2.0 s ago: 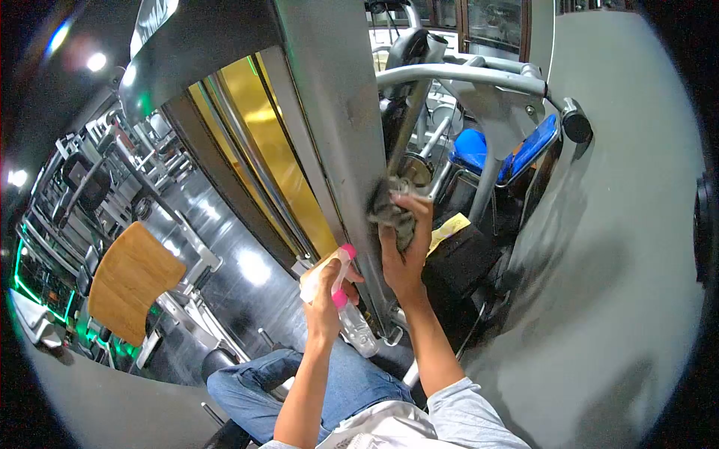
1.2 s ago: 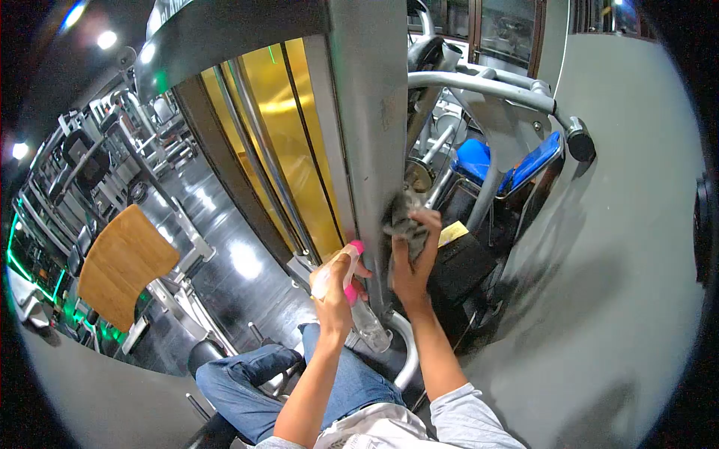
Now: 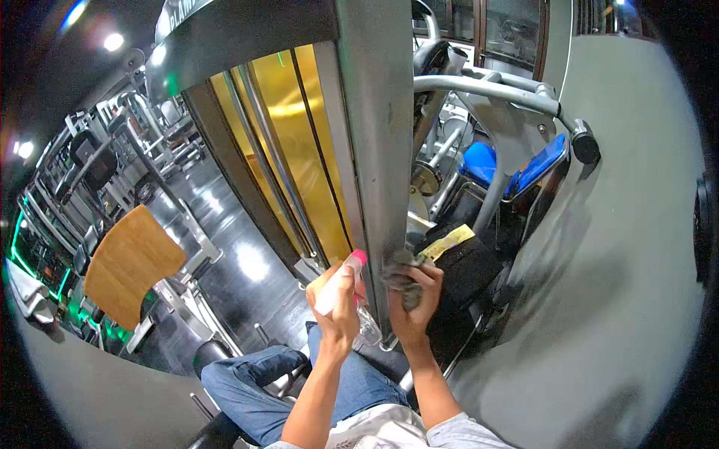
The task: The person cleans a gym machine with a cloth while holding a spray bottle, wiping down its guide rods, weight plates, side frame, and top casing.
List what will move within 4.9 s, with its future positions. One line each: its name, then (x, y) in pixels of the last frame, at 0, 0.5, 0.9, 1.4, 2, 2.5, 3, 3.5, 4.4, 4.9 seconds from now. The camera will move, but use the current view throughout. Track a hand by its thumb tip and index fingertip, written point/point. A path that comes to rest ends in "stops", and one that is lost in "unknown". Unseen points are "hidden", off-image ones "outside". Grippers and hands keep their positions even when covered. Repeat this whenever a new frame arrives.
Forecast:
clear spray bottle with pink nozzle: (357, 305) (333, 311) (342, 312) (353, 323) (344, 322) (330, 329) (313, 278) (306, 236) (295, 210) (229, 190)
gray cleaning cloth: (404, 276) (380, 246) (397, 259) (402, 297) (394, 294) (389, 246) (395, 247) (421, 131) (405, 100) (359, 40)
left hand: (349, 265)/(358, 281) (318, 270)/(341, 262) (332, 269)/(351, 265) (350, 287)/(364, 287) (332, 288)/(350, 291) (313, 294)/(337, 291) (304, 212)/(328, 230) (295, 147)/(329, 178) (285, 101)/(316, 146) (229, 110)/(270, 144)
right hand: (390, 281)/(406, 266) (355, 259)/(353, 242) (384, 267)/(393, 250) (400, 290)/(407, 285) (380, 302)/(388, 294) (375, 260)/(375, 241) (378, 255)/(388, 236) (396, 134)/(421, 111) (389, 112)/(410, 77) (307, 49)/(357, 15)

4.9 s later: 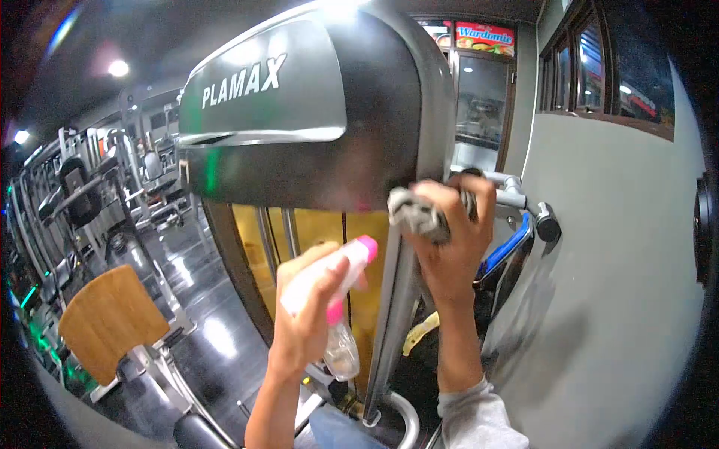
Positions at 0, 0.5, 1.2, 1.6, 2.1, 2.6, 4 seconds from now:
clear spray bottle with pink nozzle: (335, 317) (348, 241) (389, 182) (380, 183) (384, 200) (422, 189) (317, 220)
gray cleaning cloth: (427, 213) (453, 231) (452, 208) (458, 172) (461, 93) (447, 225) (430, 249)
left hand: (344, 260)/(356, 280) (387, 218)/(373, 217) (406, 120)/(402, 173) (386, 107)/(395, 167) (372, 112)/(398, 171) (407, 101)/(420, 162) (284, 127)/(321, 170)
right hand: (393, 215)/(423, 186) (436, 229)/(454, 213) (455, 195)/(456, 187) (449, 172)/(463, 158) (447, 95)/(460, 75) (432, 229)/(450, 212) (400, 270)/(407, 244)

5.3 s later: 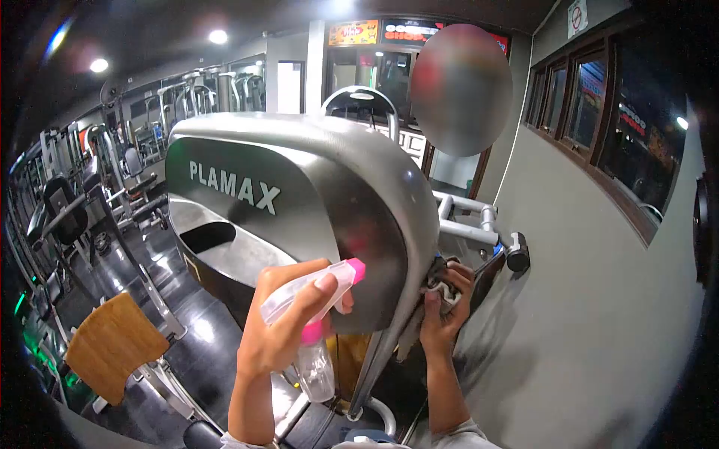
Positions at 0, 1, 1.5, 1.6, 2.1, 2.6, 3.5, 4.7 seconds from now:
clear spray bottle with pink nozzle: (312, 337) (269, 313) (262, 311) (261, 310) (228, 295) (230, 301) (235, 311) (227, 309)
gray cleaning cloth: (440, 287) (454, 227) (401, 161) (411, 191) (369, 173) (391, 265) (381, 331) (378, 342)
left hand: (331, 271)/(346, 301) (284, 249)/(326, 299) (271, 246)/(317, 298) (267, 242)/(315, 295) (236, 227)/(279, 280) (241, 229)/(280, 279) (241, 244)/(285, 287) (230, 250)/(276, 293)
right hand: (426, 280)/(444, 263) (443, 212)/(449, 206) (372, 133)/(392, 129) (391, 166)/(409, 155) (355, 163)/(352, 124) (373, 276)/(363, 233) (360, 331)/(360, 309) (349, 336)/(378, 323)

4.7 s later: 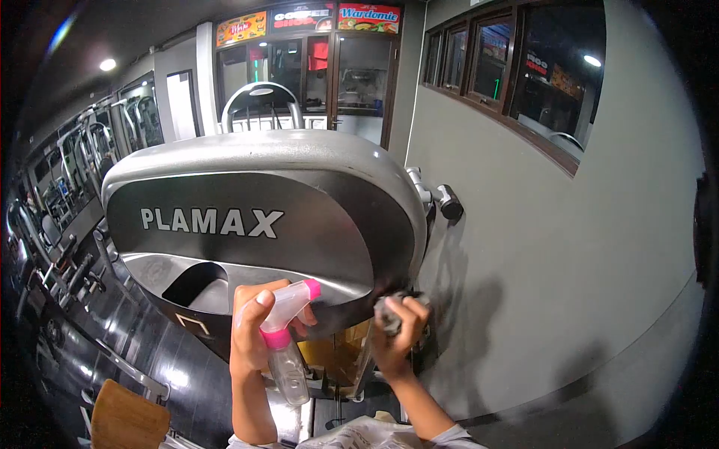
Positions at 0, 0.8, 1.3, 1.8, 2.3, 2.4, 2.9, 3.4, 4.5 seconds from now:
clear spray bottle with pink nozzle: (280, 347) (231, 342) (226, 339) (220, 341) (219, 345) (219, 345) (224, 343) (220, 334) (159, 200)
gray cleaning cloth: (395, 313) (382, 319) (312, 312) (312, 298) (363, 276) (345, 269) (356, 271) (262, 210) (337, 200)
left hand: (266, 290)/(308, 310) (226, 274)/(258, 308) (222, 269)/(253, 299) (223, 270)/(247, 300) (233, 276)/(253, 316) (231, 278)/(254, 316) (232, 270)/(261, 308) (223, 262)/(255, 298) (182, 155)/(208, 113)
right hand: (370, 319)/(388, 299) (361, 323)/(355, 317) (313, 323)/(290, 294) (307, 279)/(300, 272) (367, 285)/(351, 275) (347, 280)/(337, 265) (357, 270)/(341, 257) (266, 205)/(252, 194) (325, 167)/(321, 133)

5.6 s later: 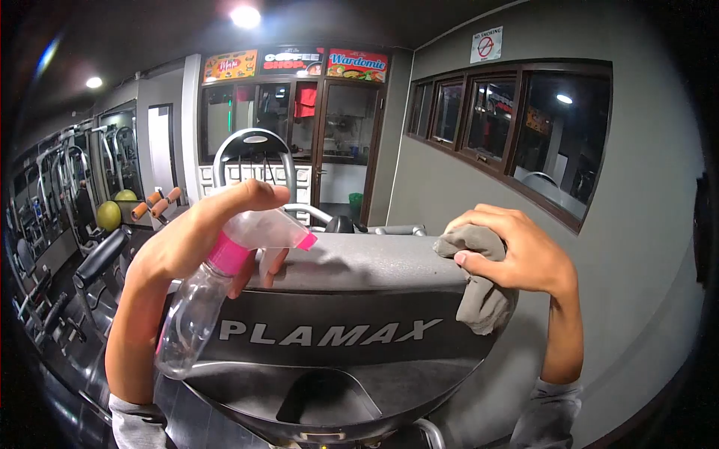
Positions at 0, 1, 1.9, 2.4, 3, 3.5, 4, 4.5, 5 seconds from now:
clear spray bottle with pink nozzle: (211, 283) (215, 298) (210, 383) (243, 414) (274, 427) (258, 428) (260, 427) (259, 437) (242, 433)
gray cleaning cloth: (479, 273) (406, 308) (361, 333) (410, 336) (411, 380) (343, 384) (424, 381) (393, 421) (398, 426)
left hand: (269, 181)/(283, 211) (261, 259)/(267, 243) (279, 343)/(279, 346) (280, 378)/(285, 376) (301, 370)/(312, 393) (274, 372)/(300, 392) (270, 375)/(286, 393) (273, 388)/(299, 402) (252, 386)/(285, 398)
right hand: (461, 261)/(451, 235) (396, 293)/(394, 264) (361, 319)/(344, 310) (412, 333)/(401, 312) (410, 398)/(408, 356) (342, 400)/(332, 369) (435, 392)/(450, 365) (391, 422)/(411, 421) (379, 424)/(417, 414)

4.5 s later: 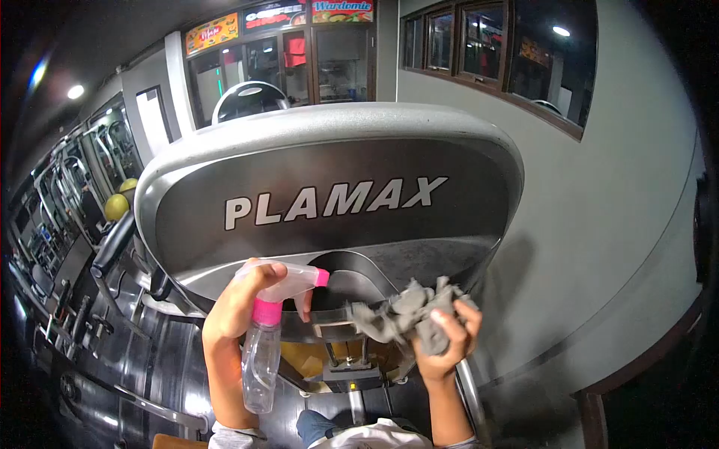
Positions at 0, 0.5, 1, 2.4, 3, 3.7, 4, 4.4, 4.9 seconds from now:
clear spray bottle with pink nozzle: (264, 333) (246, 331) (201, 321) (194, 320) (197, 316) (207, 321) (208, 317) (206, 315) (165, 266)
gray cleaning cloth: (412, 315) (418, 317) (362, 347) (340, 277) (344, 284) (359, 287) (356, 209) (358, 205) (334, 225)
left hand: (276, 264)/(308, 289) (253, 263)/(292, 284) (215, 265)/(234, 266) (222, 287)/(222, 280) (201, 270)/(229, 271) (203, 261)/(244, 266) (207, 259)/(238, 268) (203, 251)/(238, 263) (157, 184)/(196, 199)
right hand: (411, 320)/(432, 311) (398, 317)/(436, 300) (351, 343)/(370, 336) (356, 267)/(344, 264) (358, 273)/(352, 272) (370, 285)/(366, 284) (361, 214)/(345, 207) (365, 206)/(356, 202) (343, 230)/(332, 225)

